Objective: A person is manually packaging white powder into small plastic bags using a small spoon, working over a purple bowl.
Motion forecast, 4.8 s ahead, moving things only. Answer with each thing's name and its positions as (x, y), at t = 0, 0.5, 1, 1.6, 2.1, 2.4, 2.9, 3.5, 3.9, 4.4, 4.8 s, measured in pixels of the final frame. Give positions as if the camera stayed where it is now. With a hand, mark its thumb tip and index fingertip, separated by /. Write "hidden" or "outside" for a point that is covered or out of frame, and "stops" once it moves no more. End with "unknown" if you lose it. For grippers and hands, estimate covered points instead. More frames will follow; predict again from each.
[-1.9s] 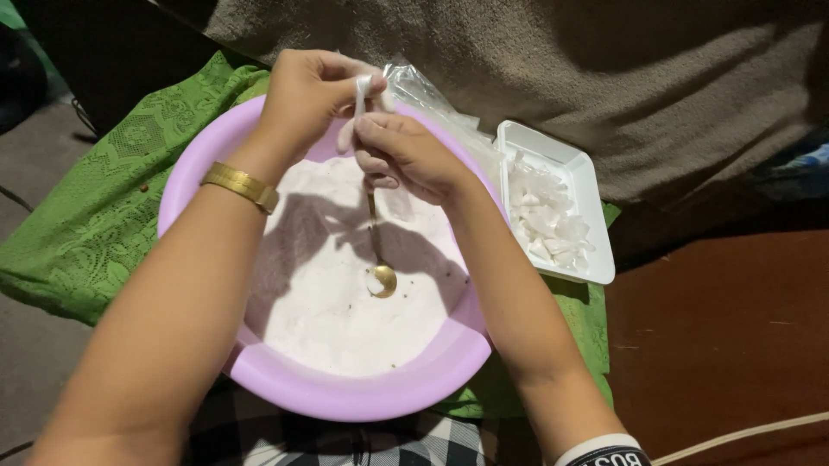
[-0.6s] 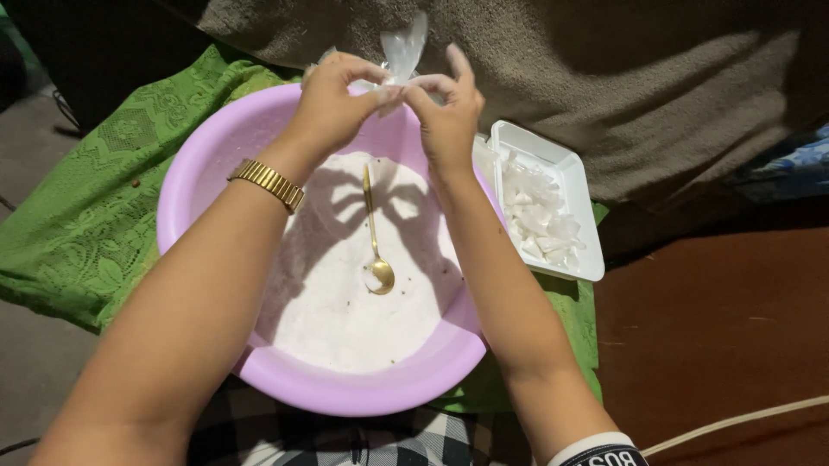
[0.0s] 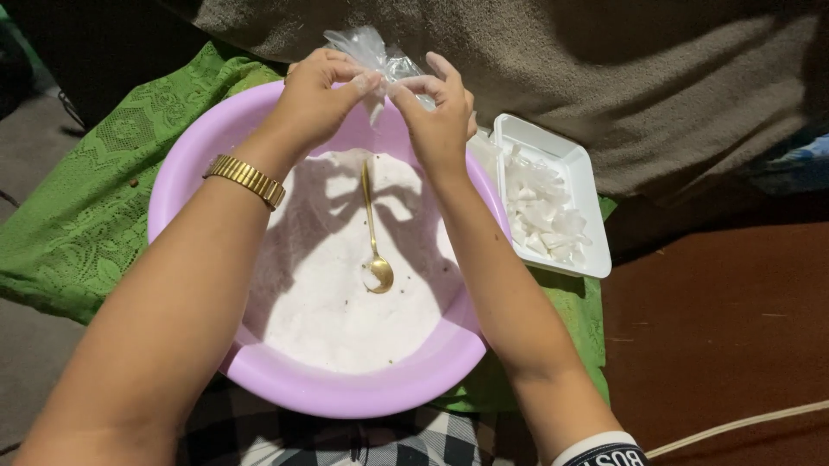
small clear plastic bag: (374, 75) (376, 77) (402, 84) hidden hidden hidden hidden hidden hidden hidden hidden
small clear plastic bag: hidden hidden hidden hidden hidden hidden hidden (412, 74) (410, 73) (407, 71) (399, 40)
left hand: (377, 76)/(384, 86) (374, 82)/(372, 92) (397, 106)/(387, 92) (395, 70)/(368, 97) (387, 93)/(350, 42) (379, 81)/(354, 70) (371, 105)/(372, 92) (359, 112)/(355, 109) (341, 99)/(311, 110) (354, 103)/(351, 108) (333, 103)/(312, 105)
right hand: (392, 88)/(394, 91) (395, 95)/(391, 95) (416, 76)/(412, 75) (557, 78)/(581, 80) (451, 112)/(442, 115) (462, 104)/(457, 107) (436, 112)/(442, 110) (448, 49)/(446, 54) (444, 73)/(440, 66) (454, 105)/(432, 96) (440, 32)/(422, 36)

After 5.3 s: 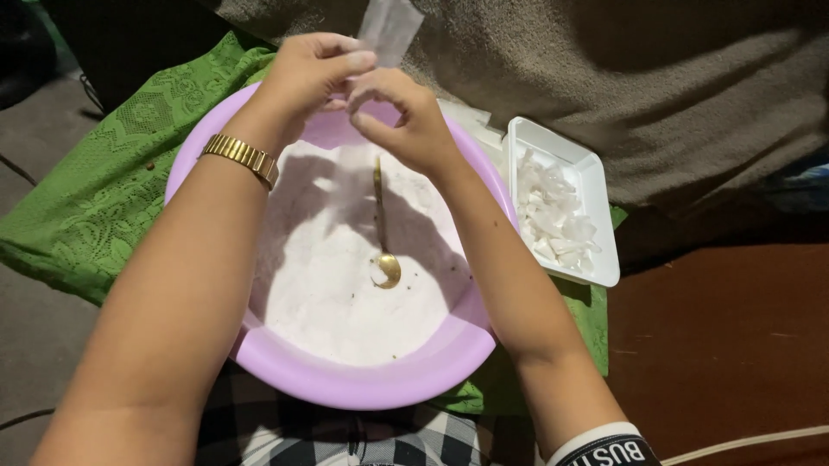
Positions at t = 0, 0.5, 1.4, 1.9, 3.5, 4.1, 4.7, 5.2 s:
small gold spoon: (382, 225) (380, 227) (377, 161) (445, 115) (417, 194) (379, 224) stops
small clear plastic bag: (369, 84) (325, 106) (341, 103) (339, 113) (363, 90) (418, 99) (396, 92) (407, 106)
left hand: (374, 62)/(369, 60) (361, 65)/(346, 65) (378, 76)/(367, 54) (382, 83)/(379, 82) (388, 33)/(380, 7) (433, 129)/(432, 140) (389, 92)/(379, 117) (408, 76)/(415, 71)
right hand: (352, 113)/(352, 112) (365, 184)/(390, 177) (409, 91)/(401, 109) (507, 72)/(479, 81) (420, 115)/(418, 106) (462, 40)/(429, 57) (421, 107)/(414, 110) (386, 126)/(377, 119)

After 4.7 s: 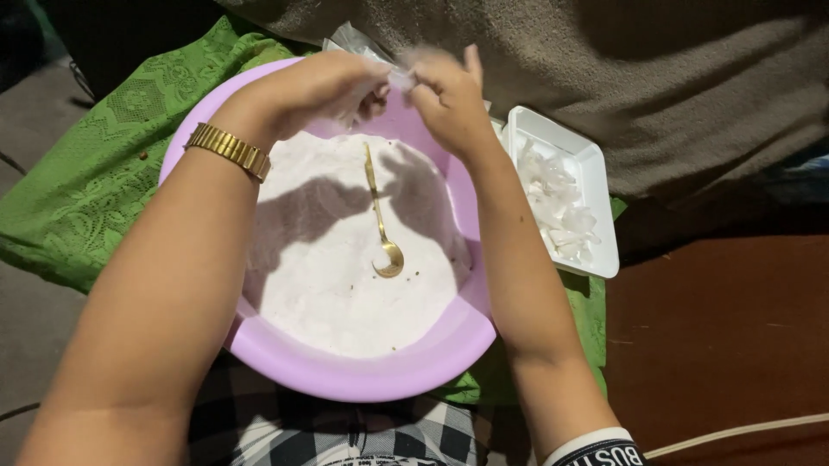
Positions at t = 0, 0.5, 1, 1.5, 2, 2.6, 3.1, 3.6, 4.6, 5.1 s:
small clear plastic bag: (395, 78) (408, 92) (394, 66) (407, 45) (399, 48) (384, 51) (417, 52) (615, 131) hidden hidden
small clear plastic bag: hidden hidden hidden hidden hidden hidden hidden hidden (429, 85) (336, 18)
left hand: (389, 77)/(379, 103) (409, 60)/(416, 55) (384, 75)/(382, 74) (400, 54)/(404, 52) (410, 62)/(407, 68) (387, 55)/(377, 74) (418, 86)/(401, 87) (410, 45)/(398, 42) (401, 71)/(397, 44) (410, 54)/(398, 88)
right hand: (421, 94)/(414, 96) (386, 112)/(376, 106) (377, 77)/(398, 68) (407, 60)/(413, 55) (412, 55)/(415, 47) (400, 59)/(402, 57) (446, 38)/(445, 40) (602, 69)/(650, 66) (484, 79)/(485, 82) (412, 49)/(410, 51)

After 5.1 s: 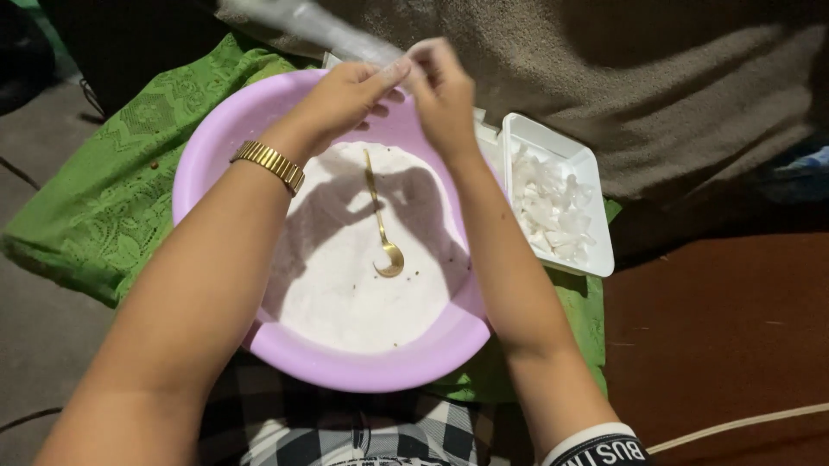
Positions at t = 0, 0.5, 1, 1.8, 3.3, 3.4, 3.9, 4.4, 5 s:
small gold spoon: (378, 216) (378, 216) (378, 216) (378, 216) (378, 216) (378, 216) (381, 219) (402, 136) (410, 136)
small clear plastic bag: (339, 36) (334, 94) (334, 120) (342, 130) (360, 134) (365, 123) (342, 116) (309, 116) (326, 112)
left hand: (408, 68)/(398, 100) (331, 24)/(333, 36) (345, 24)/(328, 33) (382, 89)/(392, 82) (407, 89)/(398, 79) (404, 107)/(388, 109) (380, 72)/(364, 70) (373, 38)/(369, 50) (384, 51)/(370, 75)
right hand: (411, 63)/(409, 65) (351, 156)/(348, 156) (351, 211)/(350, 210) (441, 55)/(405, 59) (410, 96)/(424, 57) (406, 90)/(419, 48) (365, 182)/(381, 171) (418, 72)/(415, 87) (445, 81)/(440, 86)

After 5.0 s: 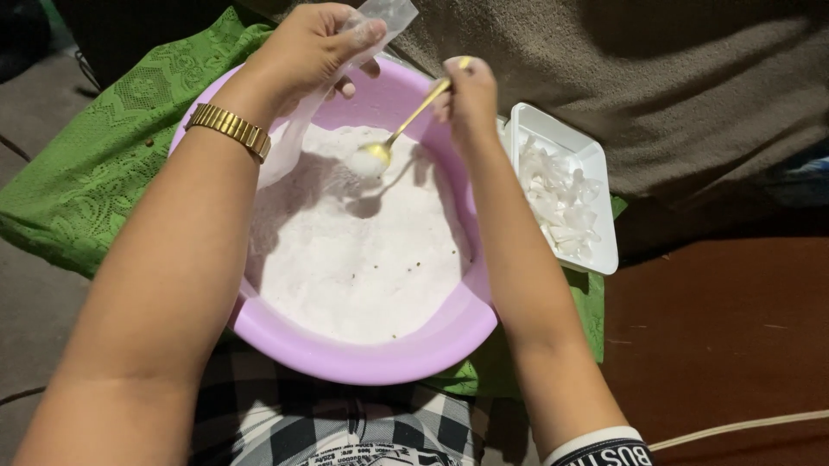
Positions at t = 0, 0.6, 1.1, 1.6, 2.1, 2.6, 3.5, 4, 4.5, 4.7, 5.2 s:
small gold spoon: (412, 118) (512, 56) (495, 43) (417, 148) (369, 203) stops
small clear plastic bag: (324, 88) (336, 115) (328, 122) (330, 80) (350, 85) (380, 83) (374, 70) (385, 70) (405, 43) (410, 36) (392, 44)
left hand: (387, 24)/(372, 50) (399, 96)/(392, 108) (408, 85)/(393, 105) (381, 11)/outside (396, 13)/(375, 10) (417, 41)/(412, 20) (355, 52)/(367, 46) (392, 58)/(400, 51) (401, 43)/(404, 43) (419, 51)/(413, 58) (396, 45)/(395, 58)
right hand: (451, 62)/(445, 67) (595, 43)/(581, 47) (593, 16)/(577, 14) (439, 55)/(432, 60) (365, 88)/(358, 83) (402, 71)/(394, 60) (368, 85)/(358, 98) (404, 59)/(402, 51) (404, 50)/(409, 49) (421, 43)/(426, 44) (411, 48)/(410, 48)

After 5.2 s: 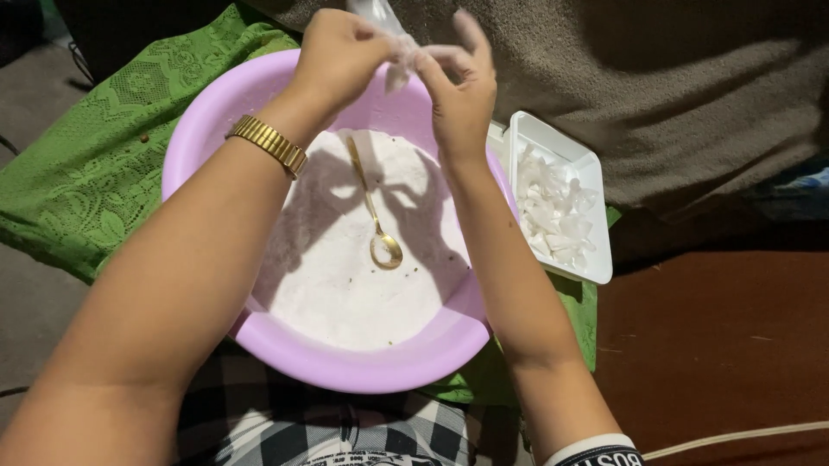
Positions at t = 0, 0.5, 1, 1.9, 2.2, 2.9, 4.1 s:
small clear plastic bag: (398, 49) (415, 57) (605, 57) hidden hidden hidden hidden
left hand: (402, 51)/(400, 63) (407, 83)/(398, 80) (422, 82)/(404, 73) (410, 87)/(412, 58) (393, 86)/(401, 61) (390, 89)/(396, 67) (384, 89)/(391, 64)
right hand: (416, 54)/(415, 54) (431, 45)/(432, 40) (605, 58)/(635, 54) (478, 130)/(477, 132) (479, 123)/(475, 125) (480, 129)/(479, 122) (504, 42)/(513, 24)

